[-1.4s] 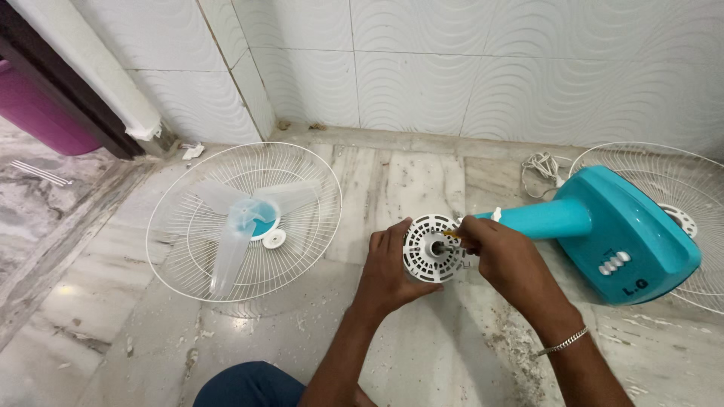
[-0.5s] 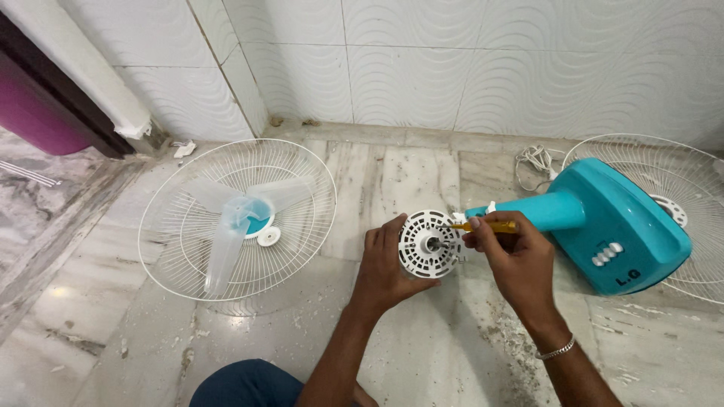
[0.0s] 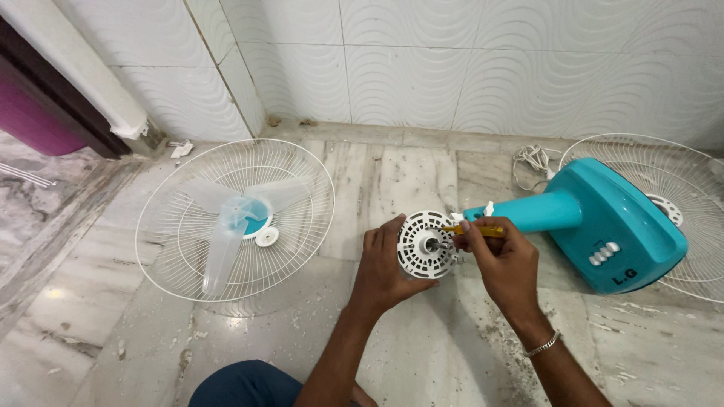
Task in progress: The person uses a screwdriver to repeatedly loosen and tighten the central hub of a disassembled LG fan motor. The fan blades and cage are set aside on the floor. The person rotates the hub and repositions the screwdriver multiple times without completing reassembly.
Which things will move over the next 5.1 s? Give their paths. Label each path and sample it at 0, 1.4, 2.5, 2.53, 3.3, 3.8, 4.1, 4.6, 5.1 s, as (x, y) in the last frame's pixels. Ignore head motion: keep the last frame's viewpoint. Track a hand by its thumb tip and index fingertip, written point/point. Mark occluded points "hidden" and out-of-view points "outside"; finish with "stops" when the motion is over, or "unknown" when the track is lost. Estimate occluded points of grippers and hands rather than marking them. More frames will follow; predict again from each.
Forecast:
yellow screwdriver: (477, 230) hidden (476, 235) (476, 234) (472, 235) (464, 230) (445, 222) (458, 219) (471, 215)
right hand: (468, 229)/(471, 224) (445, 242)/(430, 235) (471, 239)/(471, 228) (471, 238)/(471, 228) (472, 237)/(470, 230) (455, 230)/(459, 225) (445, 235)/(438, 217) (462, 225)/(428, 225) (469, 220)/(466, 209)

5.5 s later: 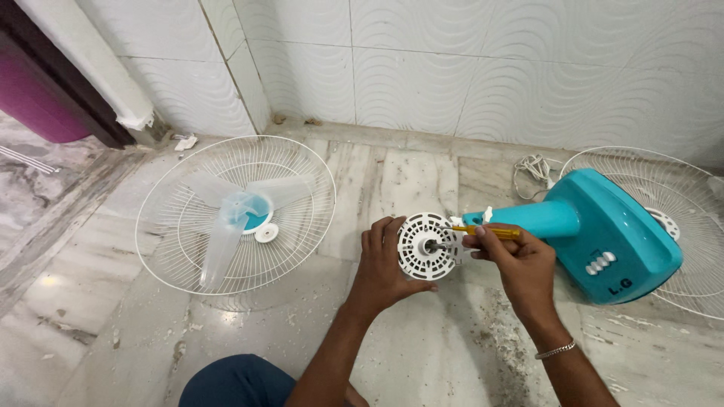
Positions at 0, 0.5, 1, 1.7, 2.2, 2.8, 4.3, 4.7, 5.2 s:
yellow screwdriver: (486, 231) (478, 234) (474, 238) (447, 232) (449, 233) (479, 234) (446, 237) (485, 231) (473, 241)
right hand: (486, 230)/(480, 225) (475, 235)/(471, 229) (468, 238)/(466, 233) (453, 239)/(443, 227) (472, 246)/(455, 236) (474, 233)/(476, 228) (482, 259)/(451, 239) (482, 238)/(487, 220) (467, 241)/(469, 235)

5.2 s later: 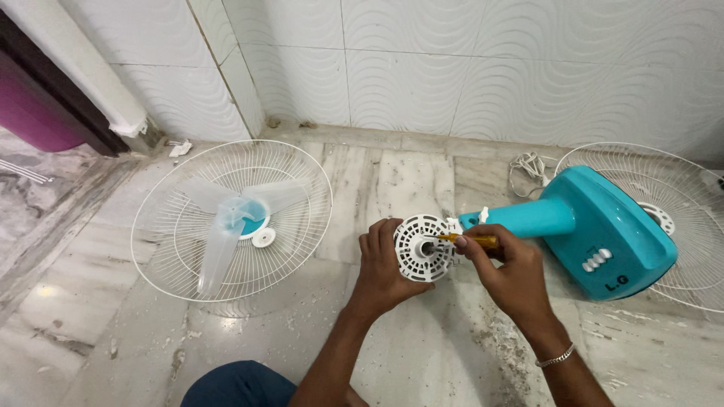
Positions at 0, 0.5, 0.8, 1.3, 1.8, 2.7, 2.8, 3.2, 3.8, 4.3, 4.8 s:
yellow screwdriver: (468, 240) (466, 239) (467, 238) (459, 243) (446, 238) (463, 240) (462, 240) (464, 239) (444, 239) (478, 234) (471, 238)
right hand: (462, 240)/(464, 235) (462, 242)/(464, 233) (461, 243)/(465, 232) (453, 253)/(462, 237) (482, 260)/(453, 241) (463, 246)/(464, 233) (463, 246)/(463, 234) (466, 245)/(466, 233) (468, 252)/(450, 237) (477, 238)/(480, 225) (464, 238)/(471, 233)

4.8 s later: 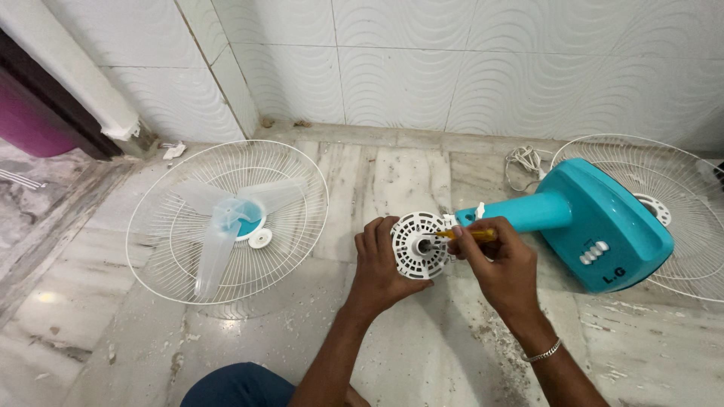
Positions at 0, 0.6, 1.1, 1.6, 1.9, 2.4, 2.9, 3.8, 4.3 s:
yellow screwdriver: (466, 234) (462, 235) (457, 237) (437, 238) (448, 234) (459, 235) (458, 235) (447, 242) (459, 234)
right hand: (459, 235)/(467, 230) (455, 236)/(460, 228) (448, 242)/(457, 232) (454, 252)/(443, 238) (465, 250)/(452, 232) (452, 239)/(462, 228) (449, 239)/(457, 229) (453, 253)/(438, 232) (452, 238)/(458, 226)

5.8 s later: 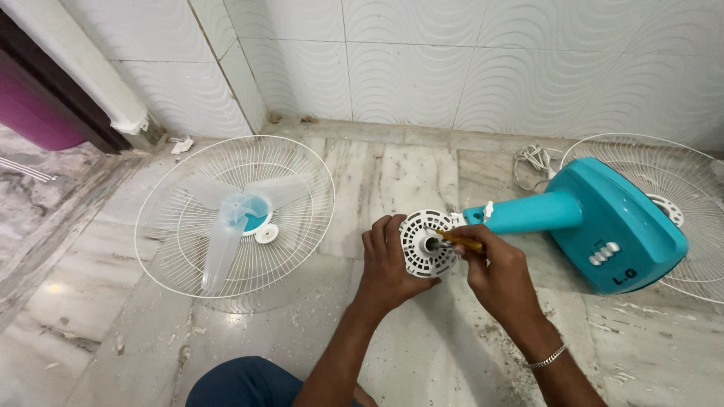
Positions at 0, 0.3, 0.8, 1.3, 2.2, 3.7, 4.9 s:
yellow screwdriver: (459, 240) (451, 241) (475, 231) (467, 235) (479, 227) (541, 306) hidden
right hand: (466, 247)/(458, 229) (480, 261)/(452, 236) (471, 235)/(474, 224) (457, 240)/(462, 229) (477, 236)/(473, 218) (541, 301)/(548, 296) (481, 221)/(486, 217)

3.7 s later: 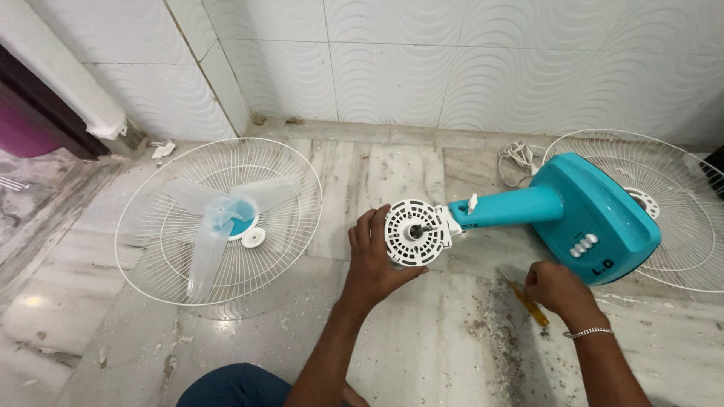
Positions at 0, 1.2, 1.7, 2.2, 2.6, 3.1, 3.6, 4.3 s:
right hand: (525, 295)/(532, 290) (464, 218)/(469, 213) (412, 216)/(419, 213) (410, 222)/(414, 218) (410, 223)/(414, 217) (412, 224)/(412, 219) (413, 222)/(414, 215) (444, 203)/(449, 201)

